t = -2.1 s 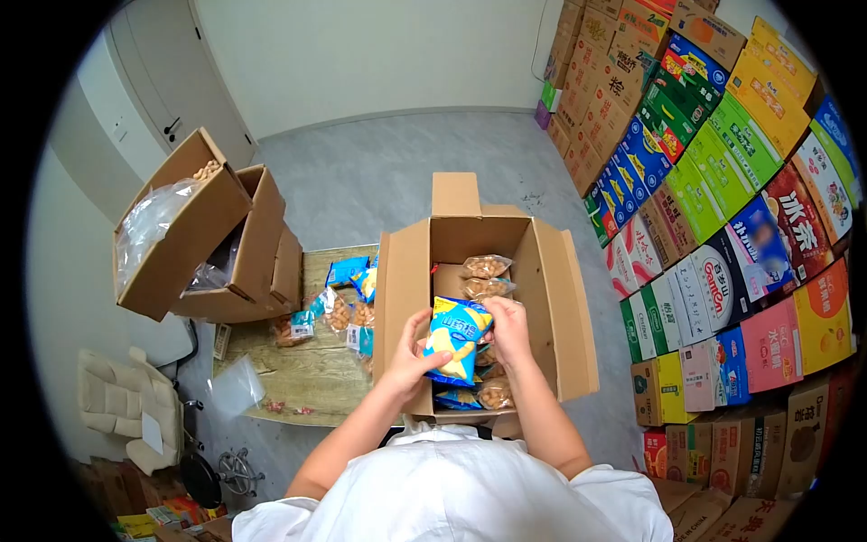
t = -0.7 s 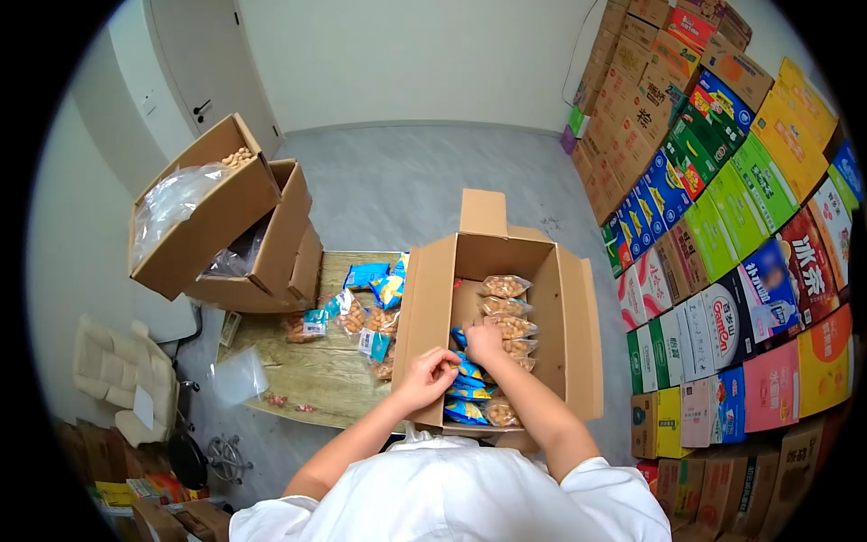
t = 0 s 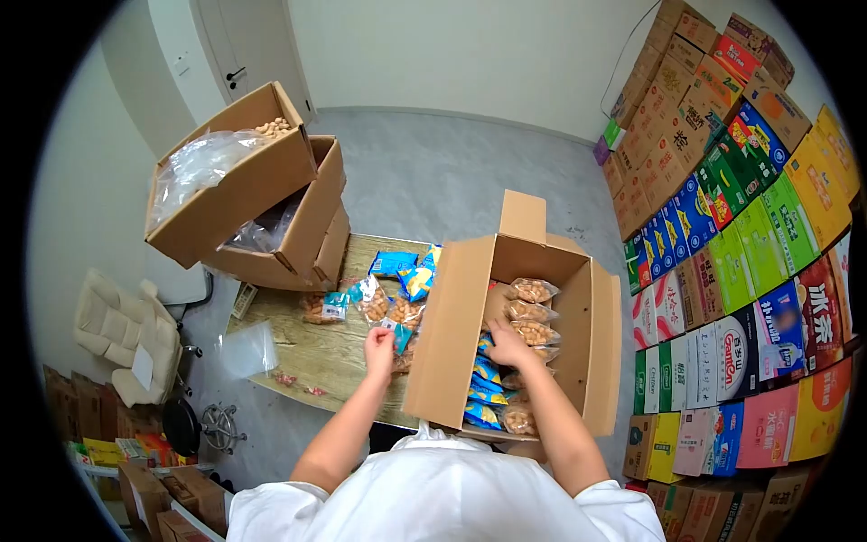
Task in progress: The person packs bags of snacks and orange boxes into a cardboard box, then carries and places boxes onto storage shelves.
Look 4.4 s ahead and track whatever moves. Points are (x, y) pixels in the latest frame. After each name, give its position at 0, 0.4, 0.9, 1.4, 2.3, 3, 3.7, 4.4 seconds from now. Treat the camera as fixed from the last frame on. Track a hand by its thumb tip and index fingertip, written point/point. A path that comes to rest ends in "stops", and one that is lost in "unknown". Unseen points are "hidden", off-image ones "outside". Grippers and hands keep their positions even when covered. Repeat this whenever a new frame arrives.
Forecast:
blue and yellow chip bag: (416, 282) (417, 279) (436, 276) (454, 282) (519, 350) (506, 309) (488, 325) hidden
left hand: (394, 334)/(392, 332) (415, 299)/(400, 275) (425, 301)/(418, 261) (432, 292)/(446, 277) (506, 362)/(521, 330) (489, 365)/(497, 356) (488, 365)/(500, 359) (482, 371)/(468, 332)
right hand: (486, 350)/(488, 320) (449, 366)/(453, 343) (453, 364)/(462, 359) (455, 357)/(457, 329) (525, 365)/(527, 337) (506, 316)/(512, 297) (489, 335)/(490, 315) (474, 320)/(476, 299)

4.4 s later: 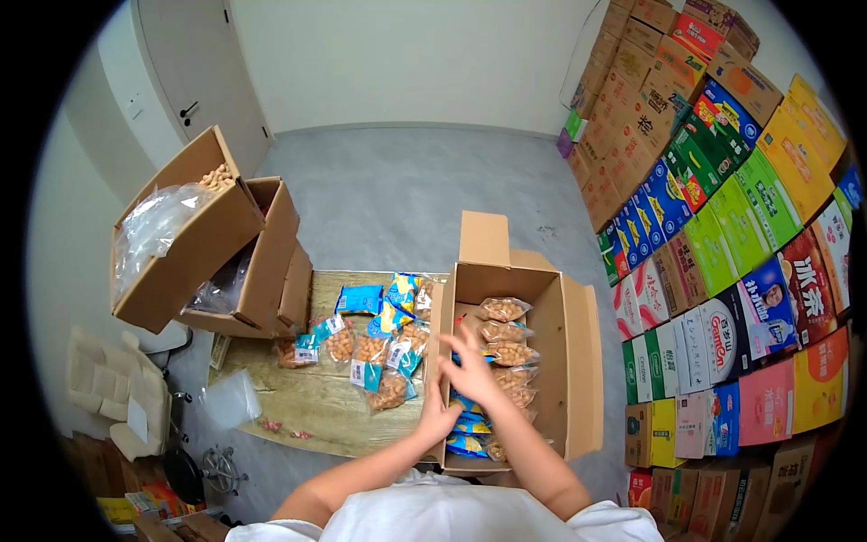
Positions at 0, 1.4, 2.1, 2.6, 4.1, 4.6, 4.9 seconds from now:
blue and yellow chip bag: (359, 299) (368, 299) (402, 340) (471, 358) (464, 340) (471, 338) (471, 338)
left hand: (459, 406)/(439, 367) (356, 315)/(366, 277) (389, 328)/(423, 335) (481, 381)/(468, 322) (473, 420)/(473, 406) (473, 416)/(474, 385) (406, 339)/(387, 320)
right hand: (441, 360)/(442, 337) (439, 380)/(437, 357) (438, 371)/(442, 348) (521, 362)/(506, 362) (471, 337)/(460, 324) (474, 331)/(468, 310) (428, 375)/(430, 352)

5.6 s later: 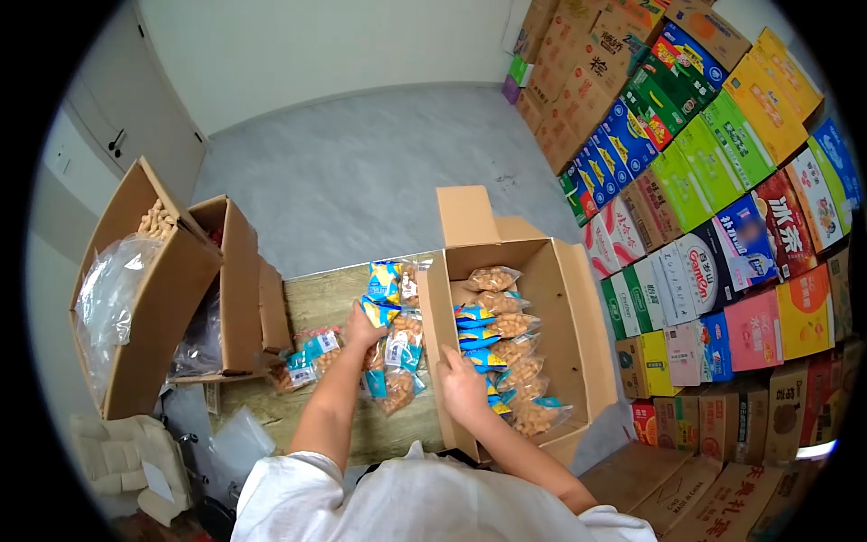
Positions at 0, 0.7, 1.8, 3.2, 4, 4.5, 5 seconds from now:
blue and yellow chip bag: (378, 313) (356, 337) (519, 331) (461, 309) (469, 302) stops
blue and yellow chip bag: (385, 282) (385, 282) (385, 282) (385, 282) (382, 283) (374, 286) (357, 336)
left hand: (389, 332)/(356, 301) (340, 337)/(351, 325) (513, 415)/(506, 386) (497, 424)/(500, 404) (386, 306)/(365, 293) (385, 302)/(352, 283) (369, 345)/(343, 325)
right hand: (449, 381)/(443, 370) (449, 377)/(440, 356) (528, 353)/(535, 321) (471, 310)/(458, 299) (446, 376)/(439, 364) stops

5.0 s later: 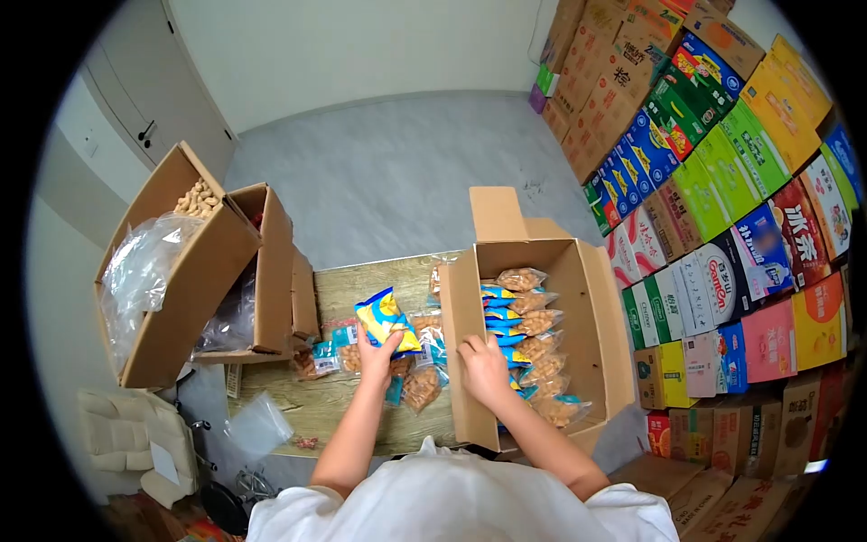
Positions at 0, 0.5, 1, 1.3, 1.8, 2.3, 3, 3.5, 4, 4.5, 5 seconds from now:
blue and yellow chip bag: (387, 322) (471, 369) (534, 363) (533, 293) (499, 270) (479, 281) (493, 280) stops
left hand: (399, 332)/(374, 313) (457, 373)/(454, 348) (536, 392)/(510, 357) (542, 407)/(540, 378) (531, 413)/(531, 399) (531, 413)/(529, 401) (530, 410)/(531, 400) (531, 409)/(530, 400) (466, 401)/(455, 386) (429, 403)/(412, 384) (402, 384)/(374, 361)
right hand: (469, 363)/(461, 350) (537, 337)/(503, 318) (529, 388)/(525, 355) (538, 310)/(539, 278) (505, 282)/(504, 259) (487, 274)/(486, 272) (473, 297)/(488, 268) (502, 307)/(511, 295) (549, 317)/(544, 312) (467, 407)/(474, 401) (467, 408)/(470, 403)

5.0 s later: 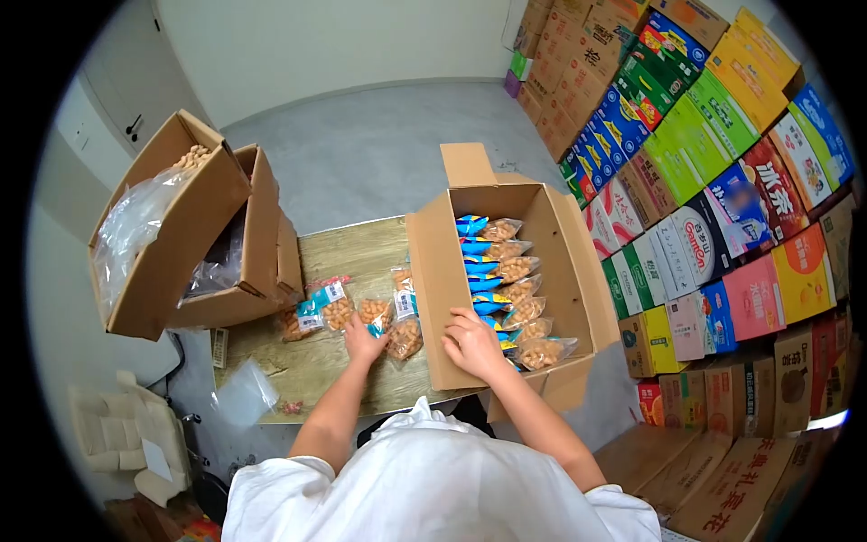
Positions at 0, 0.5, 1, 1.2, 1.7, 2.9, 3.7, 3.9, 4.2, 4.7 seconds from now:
clear snack bag with teal label: (374, 316) (400, 320) (525, 300) (532, 311) (527, 323) (537, 327) stops
clear snack bag with teal label: (405, 337) (405, 337) (405, 337) (405, 337) (405, 337) (380, 360) (373, 360) (373, 363) (363, 364) (360, 353)
left hand: (385, 337)/(357, 315) (388, 340)/(389, 303) (463, 350)/(464, 324) (467, 362)/(471, 343) (394, 323)/(394, 316) (378, 353)/(363, 345) (383, 365)/(346, 323) (387, 369)/(346, 325) (355, 373)/(340, 326) (348, 399)/(339, 317)
right hand: (447, 340)/(450, 335) (428, 344)/(407, 322) (542, 311)/(542, 286) (550, 319)/(542, 301) (535, 344)/(524, 325) (471, 337)/(475, 326) (377, 359)/(374, 325) (381, 364)/(376, 330) (382, 365)/(386, 326) (403, 337)/(385, 327)

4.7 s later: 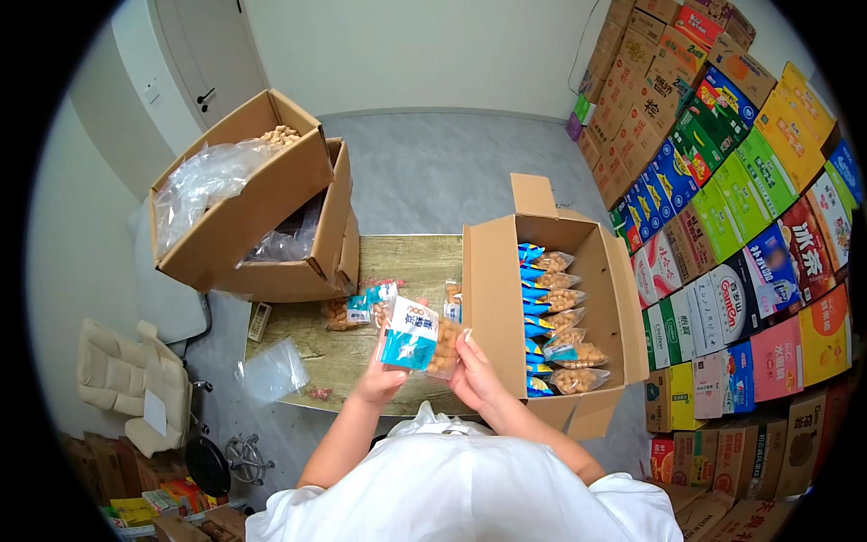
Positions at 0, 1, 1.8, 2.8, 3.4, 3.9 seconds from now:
clear snack bag with teal label: (423, 339) (446, 322) (500, 316) (578, 323) (566, 323) (552, 323)
left hand: (407, 376)/(408, 304) (384, 316)/(414, 309) (458, 340)/(473, 346) (513, 360)/(518, 366) (433, 346)/(436, 354) (341, 332)/(340, 335)
right hand: (460, 335)/(443, 325) (499, 313)/(486, 332) (505, 333)/(501, 301) (574, 324)/(570, 321) (562, 319)/(565, 297) (420, 368)/(418, 365)

